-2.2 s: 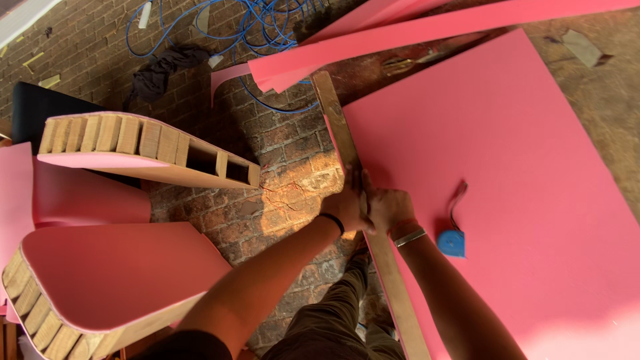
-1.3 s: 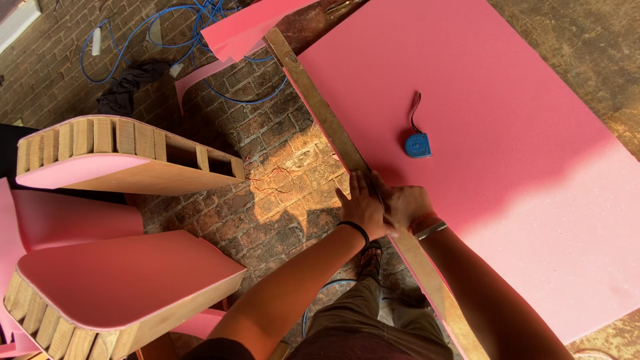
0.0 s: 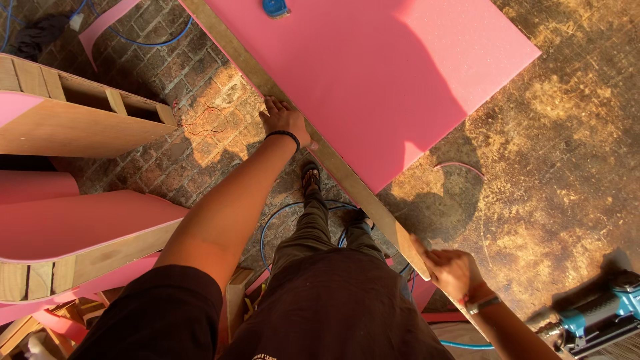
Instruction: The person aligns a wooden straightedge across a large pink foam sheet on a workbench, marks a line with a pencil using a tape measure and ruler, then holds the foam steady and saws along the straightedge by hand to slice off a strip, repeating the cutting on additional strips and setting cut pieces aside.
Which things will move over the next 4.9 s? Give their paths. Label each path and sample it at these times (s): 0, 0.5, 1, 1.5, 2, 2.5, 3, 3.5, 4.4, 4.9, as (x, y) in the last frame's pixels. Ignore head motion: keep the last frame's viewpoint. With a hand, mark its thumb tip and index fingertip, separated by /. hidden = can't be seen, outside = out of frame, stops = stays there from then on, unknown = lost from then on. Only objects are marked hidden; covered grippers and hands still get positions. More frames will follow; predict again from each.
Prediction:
long wooden straightedge: (325, 155) (320, 151) (237, 48) (203, 11) (214, 25) (245, 59) (289, 110) (317, 147) (273, 90) (263, 88)
large pink foam sheet: (365, 50) (365, 50) (365, 50) (365, 50) (365, 50) (365, 50) (365, 50) (365, 50) (365, 50) (385, 45)
long flat steel blade: (415, 243) (394, 177) outside outside outside (295, 101) (294, 105) (416, 247) (434, 102) (531, 79)
left hand: (315, 149)/(289, 111) (308, 128)/(284, 105) (244, 46)/outside (247, 51)/(208, 9) (250, 60)/(220, 29) (244, 55)/(210, 18) (296, 125)/(279, 89) (297, 125)/(268, 80) (277, 90)/(268, 66) (282, 86)/(286, 26)
right hand: (433, 269)/(417, 237) (425, 239)/(426, 218) (244, 29)/outside outside (216, 16)/outside (307, 116)/(287, 86) (302, 120)/(296, 96) (427, 267)/(413, 235) (411, 141)/(411, 141) (483, 135)/(488, 137)

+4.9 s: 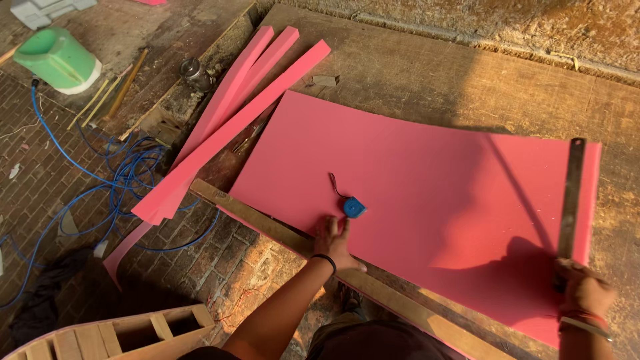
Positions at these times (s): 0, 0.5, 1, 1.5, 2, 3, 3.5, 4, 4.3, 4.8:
long wooden straightedge: (365, 285) (365, 285) (365, 285) (370, 298) (449, 220) (456, 142) stops
large pink foam sheet: (415, 200) (469, 170) (439, 142) stops
long flat steel blade: (571, 205) outside (509, 146) (499, 210) (557, 302) outside outside outside outside outside
long pink foam strip: (350, 290) (350, 290) (350, 290) (350, 290) (350, 290) (386, 320) (394, 330) outside outside outside
left hand: (360, 268)/(345, 218) (381, 206)/(391, 178) (367, 252)/(370, 227) (325, 287)/(340, 272) (398, 212)/(417, 195) (390, 346)/(417, 318) (405, 342)/(441, 327) (466, 356)/(493, 343) outside outside
right hand: (563, 258)/(569, 258) (617, 229)/(620, 232) (489, 202)/(486, 199) (454, 260)/(453, 256) (479, 337)/(480, 331) outside outside outside outside outside/(438, 359)

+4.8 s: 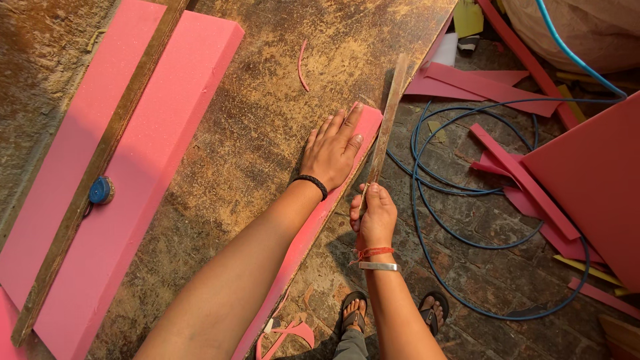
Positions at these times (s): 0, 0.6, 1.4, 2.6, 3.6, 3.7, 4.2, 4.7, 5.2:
long flat steel blade: (387, 125) (366, 161) (347, 180) (311, 263) (296, 290) (302, 256) (292, 259) (287, 306) (289, 291)
long pink foam strip: (302, 240) (303, 248) (300, 247) (285, 271) (268, 291) (267, 290) (255, 313) (245, 327) (251, 321)
left hand: (361, 137)/(358, 104) (359, 135)/(357, 103) (361, 126)/(351, 97) (320, 205)/(314, 168) (283, 266)/(284, 233) (282, 264)/(282, 231) (286, 265)/(281, 221) (257, 323)/(258, 286) (281, 278)/(279, 240)
right hand: (372, 192)/(359, 197) (355, 202)/(344, 211) (335, 239)/(325, 248) (302, 303)/(292, 315) (285, 343)/(277, 355) (289, 321)/(284, 335) (272, 340)/(264, 356) outside (278, 344)/(269, 359)

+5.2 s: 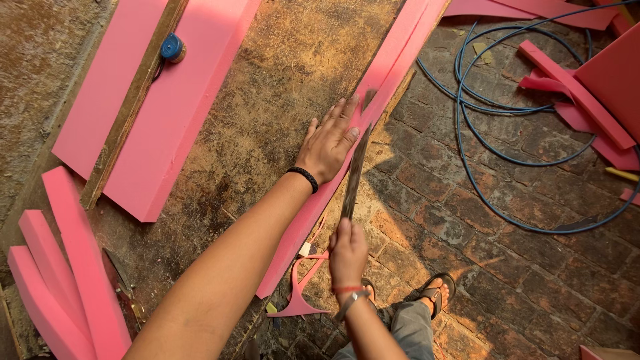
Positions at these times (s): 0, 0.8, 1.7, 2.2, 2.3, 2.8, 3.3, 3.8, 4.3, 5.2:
long flat steel blade: (358, 160) (336, 206) (343, 181) (322, 225) (334, 191) (302, 256) (312, 270) (503, 208) (439, 81) hidden
long pink foam strip: (365, 105) (364, 103) (378, 92) (367, 104) (365, 106) (363, 105) (366, 96) (397, 40) (390, 147) outside
left hand: (358, 131)/(355, 96) (341, 142)/(330, 99) (339, 164)/(337, 130) (338, 160)/(337, 126) (338, 158)/(337, 124) (334, 153)/(336, 122) (330, 143)/(342, 118) (339, 176)/(329, 118) (303, 171)/(339, 129) (367, 196)/(326, 134)
right hand: (346, 213)/(338, 226) (321, 276)/(311, 284) (327, 240)/(320, 255) (308, 277)/(300, 288) (312, 266)/(304, 280) (292, 298)/(283, 304) (301, 338)/(293, 348) (483, 290)/(466, 298) (449, 195)/(469, 161) outside

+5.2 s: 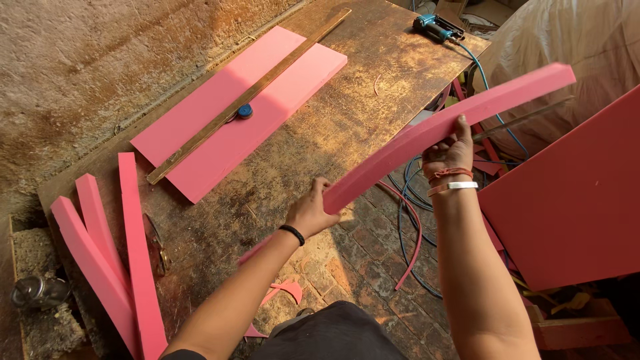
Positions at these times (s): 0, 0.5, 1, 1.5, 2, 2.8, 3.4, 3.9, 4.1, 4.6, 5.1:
long flat steel blade: (520, 120) (423, 161) (425, 176) (432, 188) (419, 148) (415, 128) (394, 150) (376, 172) (393, 151) (392, 146) (364, 184)
long pink foam strip: (400, 150) (333, 181) (343, 194) (357, 188) (359, 180) (359, 173) stops
left hand: (339, 218)/(327, 187) (304, 214)/(296, 200) (343, 210)/(333, 183) (375, 180)/(371, 159) (400, 136)/(404, 124) (406, 132)/(409, 120) (407, 129)/(406, 119) (382, 155)/(385, 139) (387, 153)/(391, 137) (390, 146)/(391, 133) (394, 139)/(388, 123)
right hand: (467, 112)/(451, 129) (396, 192)/(396, 184) (399, 204)/(398, 203) (414, 219)/(409, 219) (406, 179)/(398, 181) (392, 161)/(385, 165) (377, 177)/(371, 182) (361, 207)/(355, 211) (380, 181)/(374, 185) (371, 185)/(364, 189) (353, 200)/(348, 206)

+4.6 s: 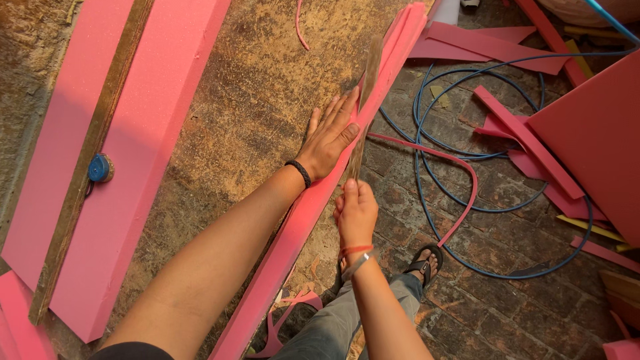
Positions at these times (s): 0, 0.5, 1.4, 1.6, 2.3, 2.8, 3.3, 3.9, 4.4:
long flat steel blade: (364, 112) (335, 196) (327, 170) (307, 238) (304, 246) (294, 257) (284, 255) (288, 275) (286, 278)
long pink foam strip: (322, 190) (317, 195) (308, 200) (305, 205) (292, 220) (291, 222) (284, 241) (289, 228) (304, 206)
left hand: (355, 127)/(353, 92) (358, 117)/(342, 76) (315, 194)/(314, 152) (314, 192)/(316, 150) (282, 261)/(284, 221) (282, 262)/(279, 226) (272, 261)/(264, 215) (258, 307)/(254, 271) (270, 274)/(273, 242)
right hand: (346, 196)/(338, 206) (324, 231)/(319, 244) (312, 244)/(307, 254) (296, 279)/(291, 289) (299, 304)/(295, 313) (281, 315)/(278, 324) (268, 334)/(263, 345) (278, 328)/(274, 337) (276, 328)/(272, 337)

